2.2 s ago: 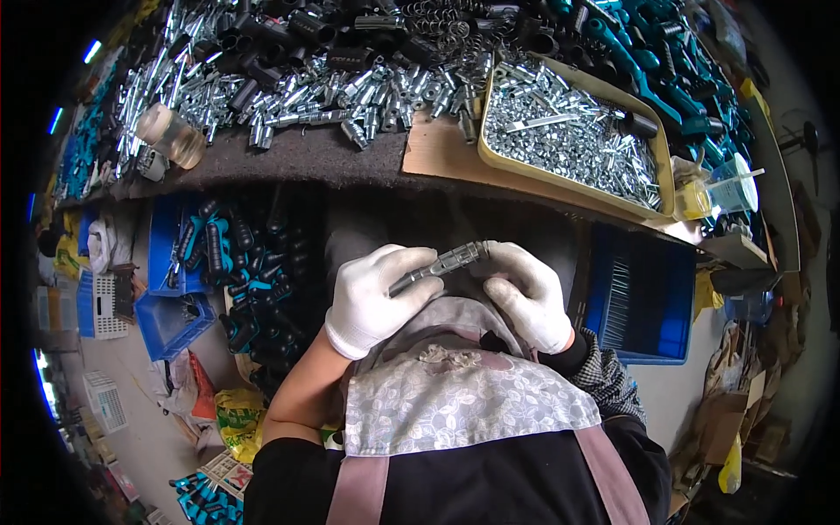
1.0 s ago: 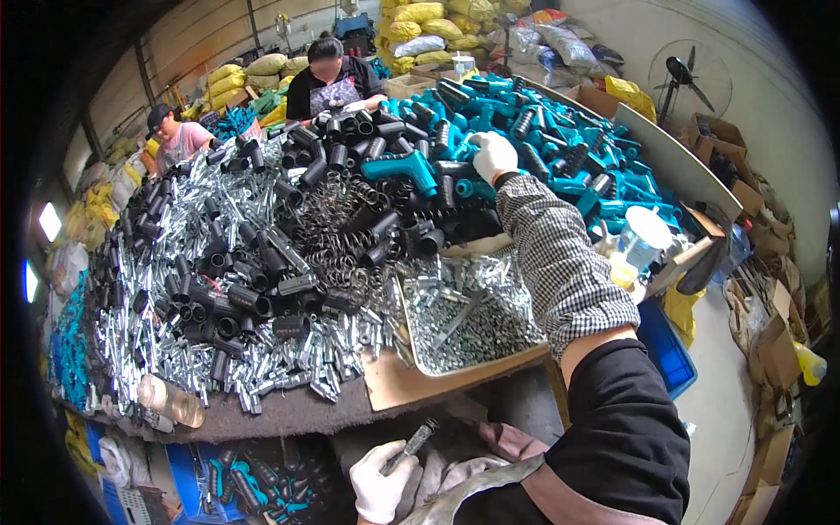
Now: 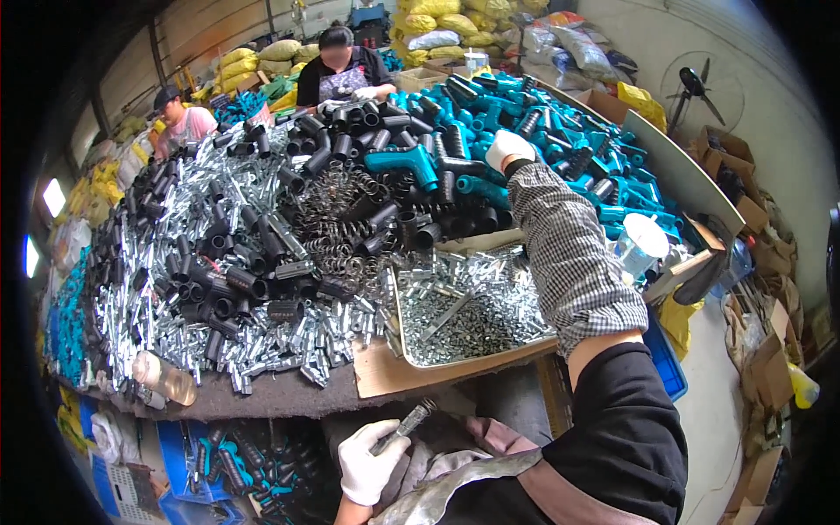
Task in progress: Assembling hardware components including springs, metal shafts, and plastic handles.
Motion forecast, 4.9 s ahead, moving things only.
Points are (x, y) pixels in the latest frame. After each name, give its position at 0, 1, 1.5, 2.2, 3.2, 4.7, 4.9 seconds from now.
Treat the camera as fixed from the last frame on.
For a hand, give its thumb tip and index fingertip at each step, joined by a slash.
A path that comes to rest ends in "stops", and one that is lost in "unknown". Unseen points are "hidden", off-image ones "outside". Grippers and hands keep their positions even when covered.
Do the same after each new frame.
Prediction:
metal shaft with spring tip: (408, 424) (413, 464) (413, 466) hidden hidden hidden hidden
teal plastic tube housing: hidden (475, 410) (478, 434) (452, 480) (446, 445) (430, 457) (428, 456)
flat metal tweezers: (446, 315) (446, 315) (446, 315) (446, 315) (441, 289) (448, 341) (448, 341)
left hand: (406, 441)/(395, 427) (412, 480)/(399, 465) (412, 481)/(401, 466) (457, 498)/(447, 462) (445, 467)/(433, 437) (440, 463)/(431, 438) (437, 466)/(427, 441)
right hand: (492, 147)/(496, 142) (495, 408)/(481, 367) (493, 451)/(484, 418) (465, 479)/(452, 459) (477, 279)/(478, 271) (455, 450)/(451, 446) (457, 452)/(456, 444)

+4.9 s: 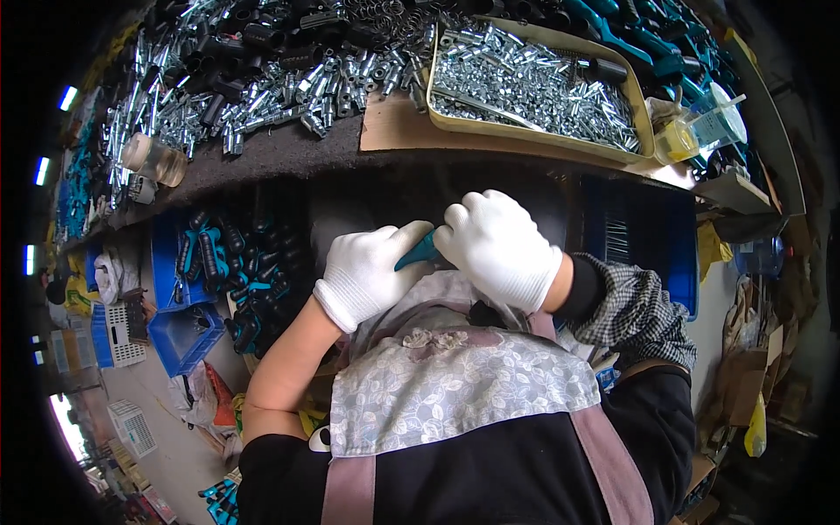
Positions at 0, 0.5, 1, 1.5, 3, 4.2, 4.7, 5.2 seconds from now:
teal plastic tube housing: (420, 249) (420, 251) (427, 243) (421, 247) (411, 261) (450, 248) (449, 248) (442, 254)
small silver pin: hidden hidden (477, 242) (470, 226) hidden hidden hidden hidden
left hand: (427, 266)/(425, 230) (421, 268)/(422, 230) (410, 273)/(410, 230) (402, 277)/(403, 233) (422, 272)/(420, 236) (438, 276)/(441, 233) (437, 277)/(439, 230) (431, 271)/(439, 199)
right hand: (456, 253)/(458, 242) (462, 247)/(454, 237) (490, 243)/(488, 235) (489, 229)/(488, 220) (448, 261)/(446, 248) (527, 87)/(538, 84) (546, 85)/(543, 80) (440, 234)/(445, 223)

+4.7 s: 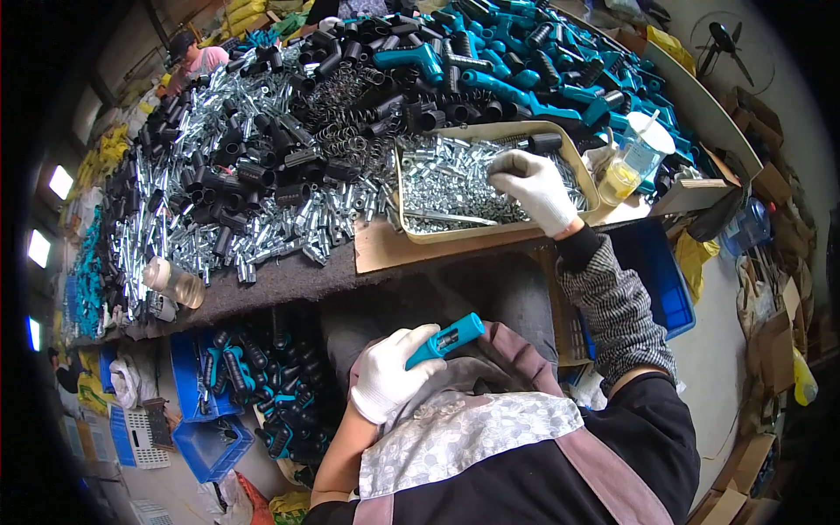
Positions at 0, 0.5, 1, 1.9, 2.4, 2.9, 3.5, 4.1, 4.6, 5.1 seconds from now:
teal plastic tube housing: (446, 340) (441, 346) (429, 349) (425, 308) (416, 309) (417, 314) (417, 311) (423, 309) (445, 326) (424, 360)
black ribbed grip sleeve: (545, 142) (545, 142) (545, 142) (545, 142) (545, 142) (545, 142) (545, 142) (484, 203) (458, 267) (425, 326)
left hand: (442, 365)/(435, 327) (436, 362)/(429, 303) (441, 359)/(424, 310) (424, 337)/(419, 312) (411, 333)/(413, 304) (415, 339)/(417, 310) (398, 336)/(421, 307) (410, 329)/(424, 304) (437, 342)/(444, 319) (422, 344)/(433, 314)
right hand: (493, 182)/(490, 177) (437, 330)/(439, 320) (455, 352)/(440, 330) (477, 239)/(476, 230) (424, 322)/(426, 315) (425, 322)/(421, 292) (468, 210)/(465, 198) (501, 202)/(485, 183) (484, 265)/(454, 226) (442, 325)/(427, 286)

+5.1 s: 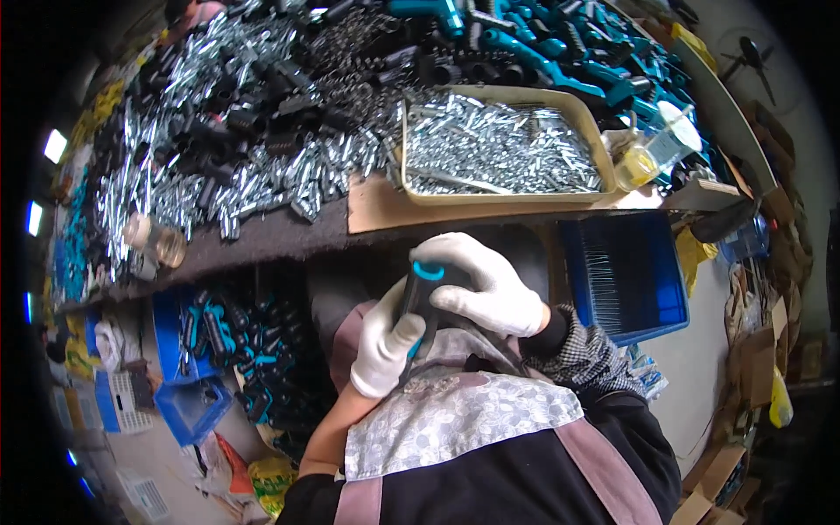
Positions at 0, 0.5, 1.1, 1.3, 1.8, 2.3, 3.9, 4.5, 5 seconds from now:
teal plastic tube housing: (417, 335) (428, 307) (394, 310) (399, 286) (390, 286) (398, 297) (365, 338) (376, 338) (367, 341)
black ribbed grip sleeve: (421, 298) (437, 300) (416, 296) (407, 280) (395, 280) (407, 287) (389, 326) (400, 326) (381, 324)
teal pistol-shaped plastic handle: (533, 58) (533, 58) (533, 58) (533, 58) (525, 35) (492, 207) (459, 304) (478, 325) (420, 296)
left hand: (418, 319)/(429, 283) (442, 326)/(429, 288) (432, 320)/(407, 270) (423, 311)/(396, 262) (416, 311)/(389, 261) (425, 313)/(397, 267) (387, 347)/(376, 308) (385, 352)/(383, 316) (383, 343)/(377, 327)
right hand: (440, 297)/(427, 253) (518, 132)/(525, 128) (420, 267)/(418, 254) (427, 195)/(418, 187) (529, 52)/(540, 33) (508, 227)/(509, 178) (449, 326)/(426, 295) (448, 311)/(425, 302) (468, 291)/(437, 275)

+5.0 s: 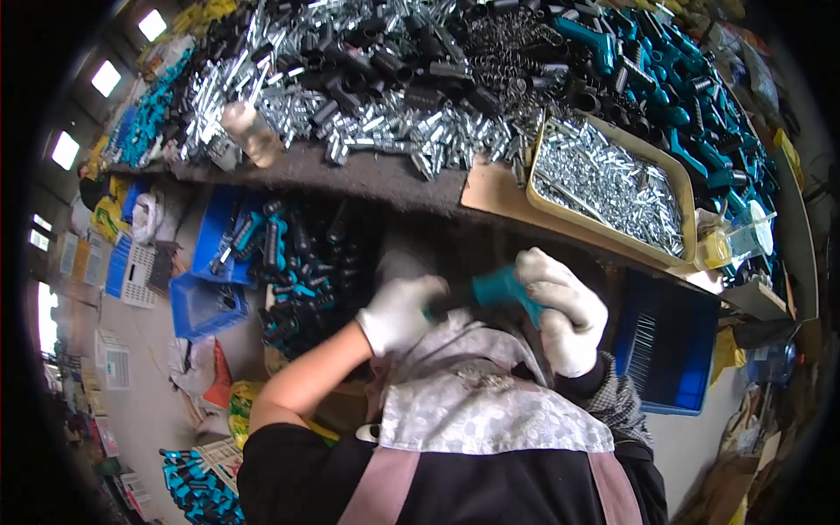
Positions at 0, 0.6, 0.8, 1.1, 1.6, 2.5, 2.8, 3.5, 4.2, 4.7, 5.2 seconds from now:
metal shaft with spring tip: hidden hidden hidden hidden (417, 283) (424, 251) (515, 232) (479, 263) (475, 286) (477, 300) (493, 298)
teal plastic tube housing: (430, 310) hidden hidden hidden (449, 307) (452, 285) (520, 276) (503, 287) (511, 307) (507, 315) (521, 312)
black ribbed grip sleeve: (453, 299) (451, 340) (433, 287) (452, 323) (482, 334) (478, 322) (524, 316) hidden hidden hidden hidden
teal pistol-shaped plastic handle: (507, 287) (517, 342) (477, 263) (484, 316) (516, 360) (500, 354) (529, 355) (580, 320) (603, 331) (605, 334) (614, 330)
silver hose connector fitting: hidden hidden hidden hidden hidden hidden (352, 168) (448, 231) (437, 255) (441, 279) (465, 283)
left hand: (444, 318)/(446, 301) (441, 326)/(445, 314) (444, 307)/(438, 293) (447, 326)/(444, 312) (362, 142)/(346, 124) (388, 136)/(360, 115) (358, 175)/(350, 155) (445, 232)/(438, 206) (452, 280)/(449, 237) (447, 293)/(449, 275) (456, 296)/(469, 270)
right hand: (561, 296)/(540, 272) (549, 281)/(524, 257) (539, 305)/(515, 272) (514, 297)/(508, 287) (464, 325)/(460, 325) (465, 302)/(458, 299) (521, 286)/(501, 282) (490, 301)/(497, 255) (487, 319)/(489, 283) (487, 325)/(492, 295) (499, 321)/(504, 289)

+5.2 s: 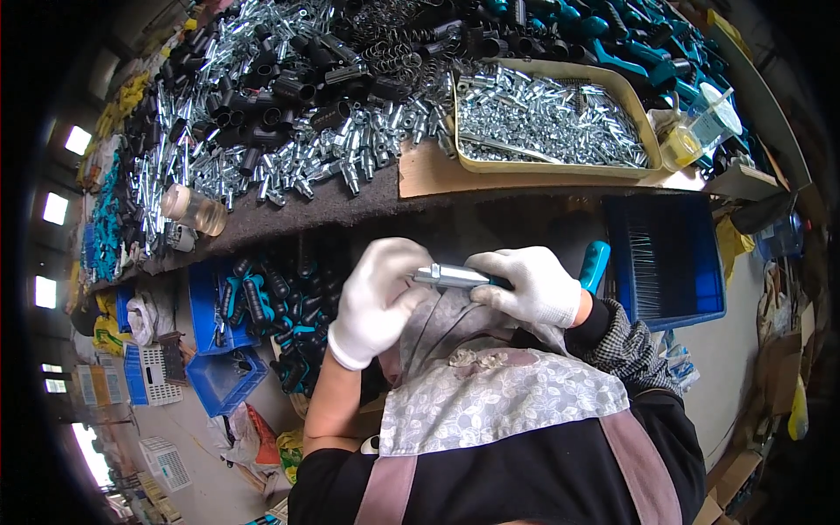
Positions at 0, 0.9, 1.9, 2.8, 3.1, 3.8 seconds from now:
teal pistol-shaped plastic handle: (593, 268) (579, 252) (463, 284) (494, 269) (467, 269) (364, 268)
left hand: (422, 290)/(423, 261) (446, 288)/(451, 267) (453, 314)/(448, 284) (480, 295)/(469, 274) (482, 291)/(475, 277) (353, 314)/(332, 274)
right hand: (476, 297)/(470, 264) (488, 294)/(473, 269) (469, 255)/(466, 254) unknown

